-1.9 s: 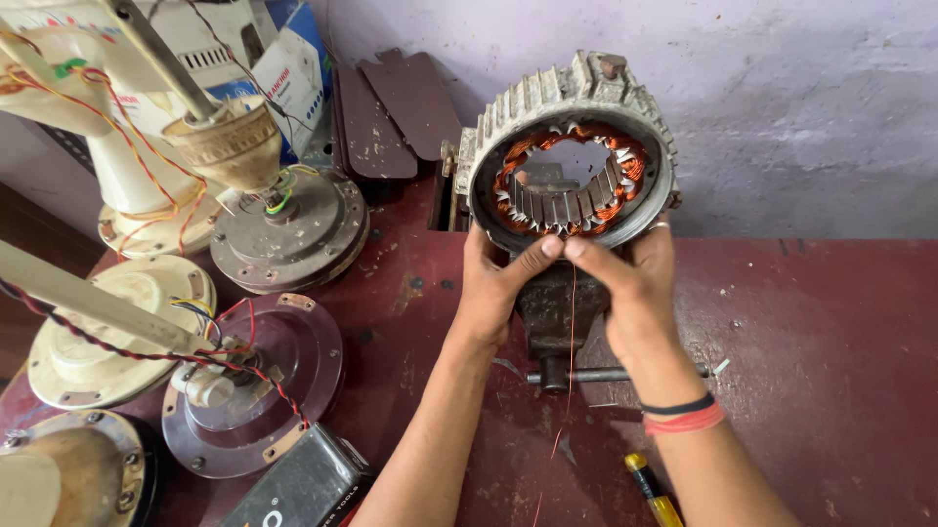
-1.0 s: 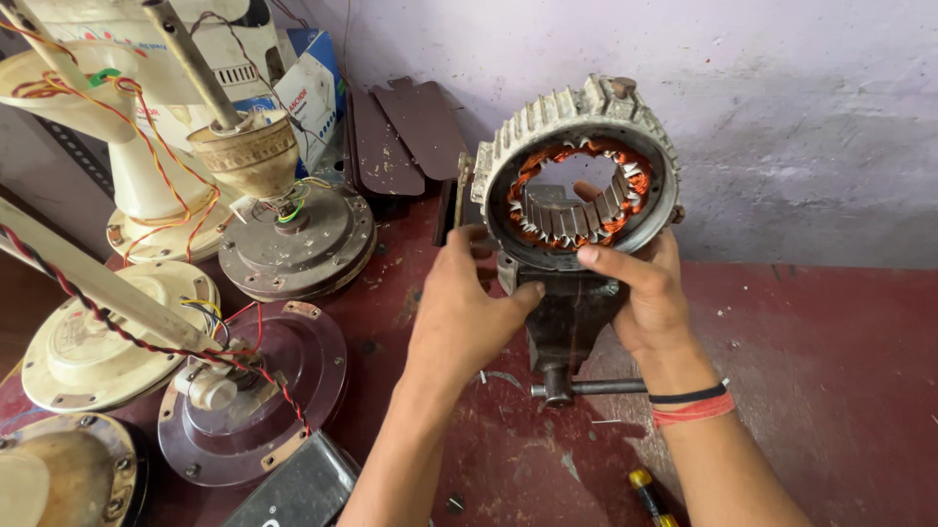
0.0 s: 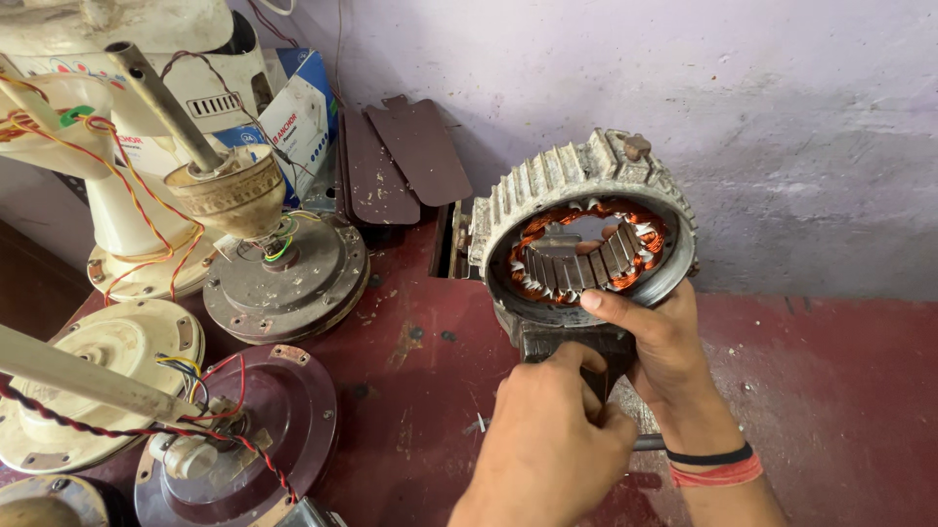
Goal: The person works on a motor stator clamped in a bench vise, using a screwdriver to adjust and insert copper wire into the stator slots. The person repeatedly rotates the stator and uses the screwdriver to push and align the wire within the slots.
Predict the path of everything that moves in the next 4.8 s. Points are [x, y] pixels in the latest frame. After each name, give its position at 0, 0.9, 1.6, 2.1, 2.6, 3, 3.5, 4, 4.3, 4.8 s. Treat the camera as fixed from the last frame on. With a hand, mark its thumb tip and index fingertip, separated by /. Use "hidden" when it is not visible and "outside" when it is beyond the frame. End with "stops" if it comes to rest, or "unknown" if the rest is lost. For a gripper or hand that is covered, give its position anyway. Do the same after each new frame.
loose copper wire strand: hidden [593, 373] [590, 453] [610, 374] [605, 384] [607, 397] [607, 397] [606, 424] [633, 486] [600, 446]
left hand: [608, 414]/[598, 388] [604, 355]/[593, 350] [612, 383]/[594, 389] [592, 470]/[602, 468] [608, 439]/[602, 415] [572, 369]/[549, 258] [574, 361]/[602, 298] [580, 355]/[601, 319] [589, 358]/[594, 321] [581, 327]/[575, 322]
right hand: [589, 299]/[607, 237] [588, 298]/[602, 242] [590, 300]/[605, 245] [591, 299]/[608, 242] [588, 300]/[605, 245] [582, 302]/[608, 225] [623, 370]/[628, 324] [607, 477]/[618, 462] [642, 428]/[636, 409] [604, 311]/[602, 295]

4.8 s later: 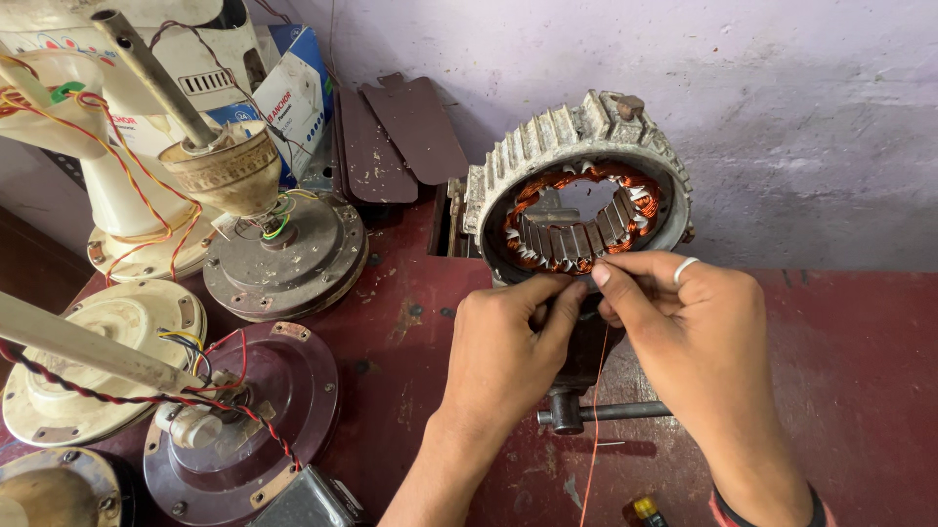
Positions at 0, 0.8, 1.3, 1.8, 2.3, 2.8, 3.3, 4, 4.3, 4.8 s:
loose copper wire strand: [596, 398] [601, 392] [585, 381] [585, 393] [576, 390] [576, 399] [559, 398] [568, 392] [561, 391] [567, 396]
left hand: [579, 288]/[574, 285] [575, 279]/[564, 277] [572, 283]/[558, 238] [446, 269]/[457, 235] [425, 203]/[532, 199] [464, 215]/[533, 204] [447, 211]/[530, 203] [575, 272]/[547, 206] [584, 275]/[570, 220] [583, 280]/[559, 210]
right hand: [602, 272]/[600, 257] [618, 330]/[614, 293] [598, 280]/[605, 249] [600, 264]/[592, 239] [591, 250]/[581, 220] [584, 262]/[561, 225] [562, 366]/[548, 329] [572, 321]/[571, 291] [563, 318]/[577, 286] [581, 327]/[595, 307]

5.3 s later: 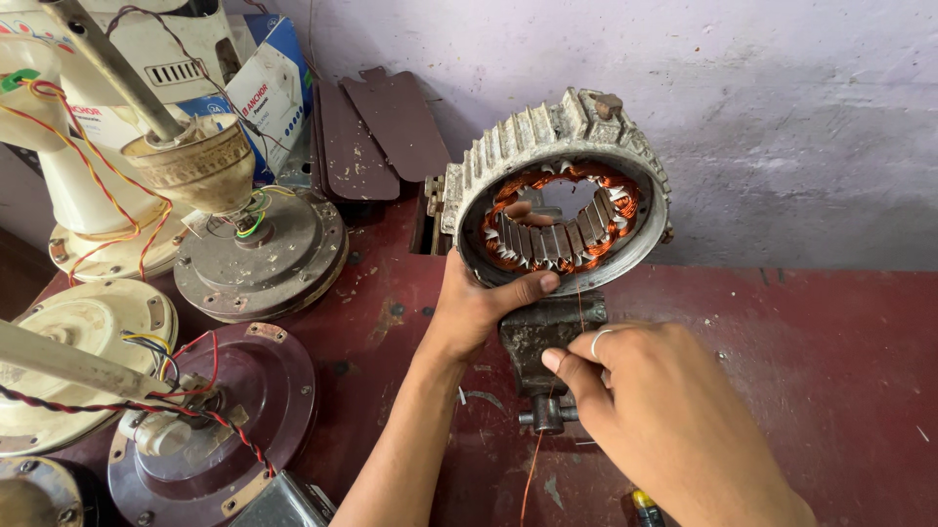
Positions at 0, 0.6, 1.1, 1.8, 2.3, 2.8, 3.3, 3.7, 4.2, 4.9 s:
loose copper wire strand: [539, 436] [511, 408] [538, 399] [538, 399] [538, 399] [538, 399] [592, 471] outside stops
left hand: [557, 285]/[531, 207] [558, 289]/[542, 228] [549, 275]/[526, 212] [545, 280]/[528, 228] [544, 269]/[528, 230] [568, 388]/[521, 343] outside [458, 498]/[464, 461] [584, 301]/[548, 276] outside/[554, 516]
right hand: [550, 356]/[576, 365] [509, 515]/[495, 491] [600, 269]/[661, 165] [564, 277]/[586, 204] [561, 270]/[573, 219] [568, 255]/[572, 220] [566, 271]/[580, 223] [568, 280]/[581, 233] [578, 270]/[578, 234] [567, 273]/[578, 231]

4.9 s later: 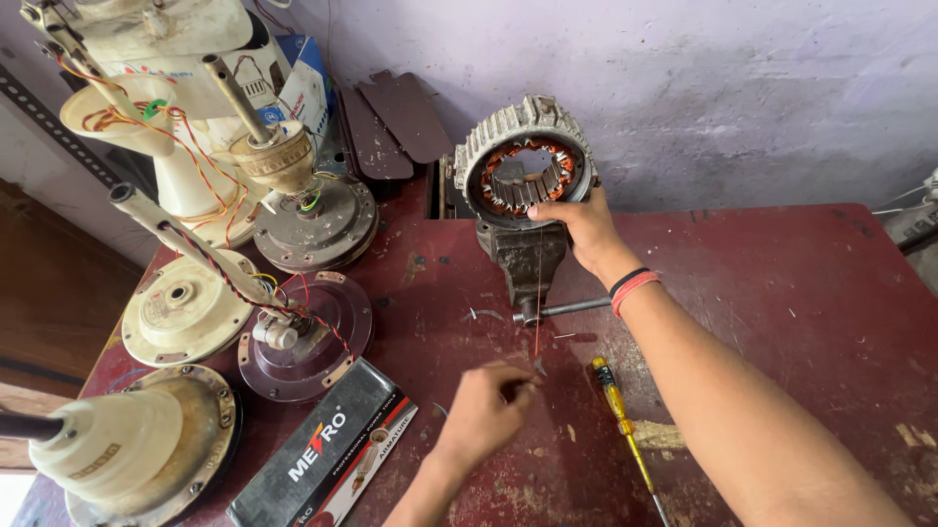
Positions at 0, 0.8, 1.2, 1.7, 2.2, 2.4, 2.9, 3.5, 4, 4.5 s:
ribbed metal motor stator with copper windings: [525, 162] [528, 165] [523, 188] stops
loose copper wire strand: [538, 322] [544, 298] [552, 324] [550, 337] stops
yellow-handled screwdriver: [627, 430] [627, 430] [627, 430] [627, 430] [627, 430] [627, 430] [627, 430] [760, 379] [579, 317] [538, 323]
left hand: [521, 373]/[531, 364] [531, 302]/[542, 304] [542, 333]/[552, 338] [520, 258]/[465, 213] [532, 244]/[520, 211] [531, 244]/[517, 210] [525, 246]/[515, 212] stops
right hand: [535, 212]/[541, 185] [535, 214]/[543, 183] [534, 239]/[542, 200] [534, 240]/[535, 211] [541, 240]/[542, 209] [562, 239]/[569, 195] [639, 402]/[661, 402] [724, 380]/[728, 362] [549, 283]/[565, 279] [517, 297]/[518, 279]

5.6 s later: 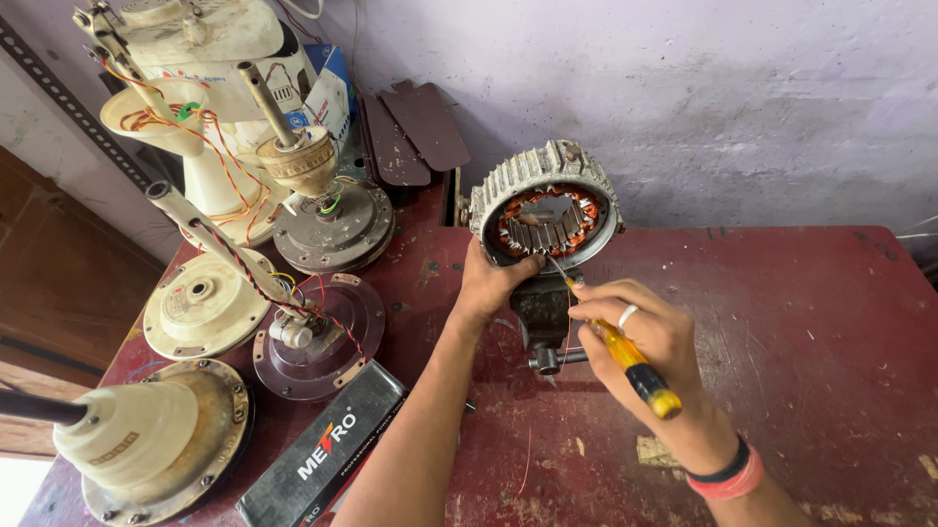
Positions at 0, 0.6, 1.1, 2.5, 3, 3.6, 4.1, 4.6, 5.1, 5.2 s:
yellow-handled screwdriver: [602, 329] [589, 352] [603, 345] [586, 313] [585, 318] [600, 328] [603, 334] [620, 344] [572, 336] [559, 337]
right hand: [585, 324]/[577, 309] [570, 336]/[570, 337] [583, 330]/[581, 326] [568, 302]/[568, 295] [567, 311]/[567, 305] [583, 318]/[582, 314] [587, 321]/[587, 320] [599, 332]/[596, 319] [547, 321]/[546, 307] [535, 320]/[537, 302]

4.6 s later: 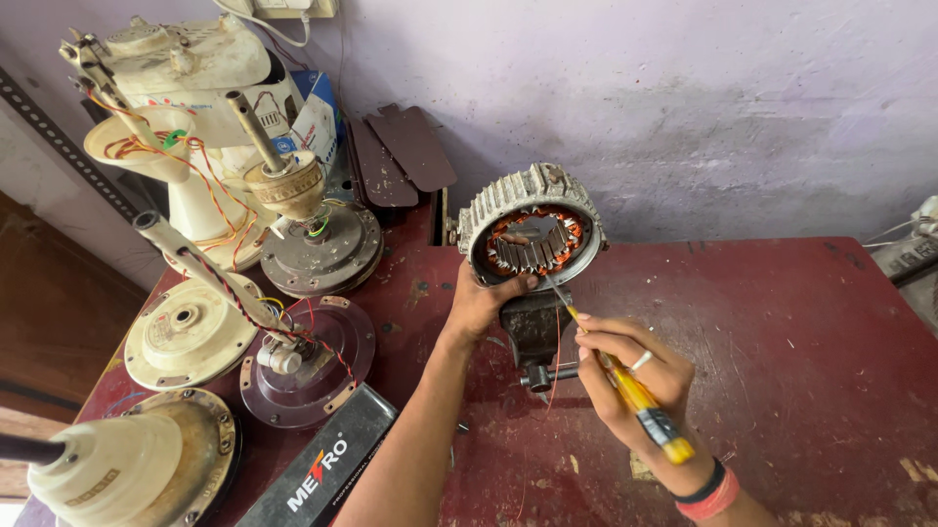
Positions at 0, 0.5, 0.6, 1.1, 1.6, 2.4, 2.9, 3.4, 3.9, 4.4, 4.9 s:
yellow-handled screwdriver: [607, 360] [560, 353] [547, 355] [543, 341] [566, 339] [598, 338] [591, 367] [601, 350] [589, 350] [593, 346] [582, 340]
right hand: [586, 348]/[583, 336] [535, 339]/[534, 325] [523, 338]/[525, 320] [526, 323]/[523, 305] [549, 334]/[544, 319] [584, 338]/[581, 330] [572, 350]/[570, 351] [586, 341]/[580, 332] [576, 345]/[570, 330] [576, 339]/[572, 325] [562, 336]/[559, 319]

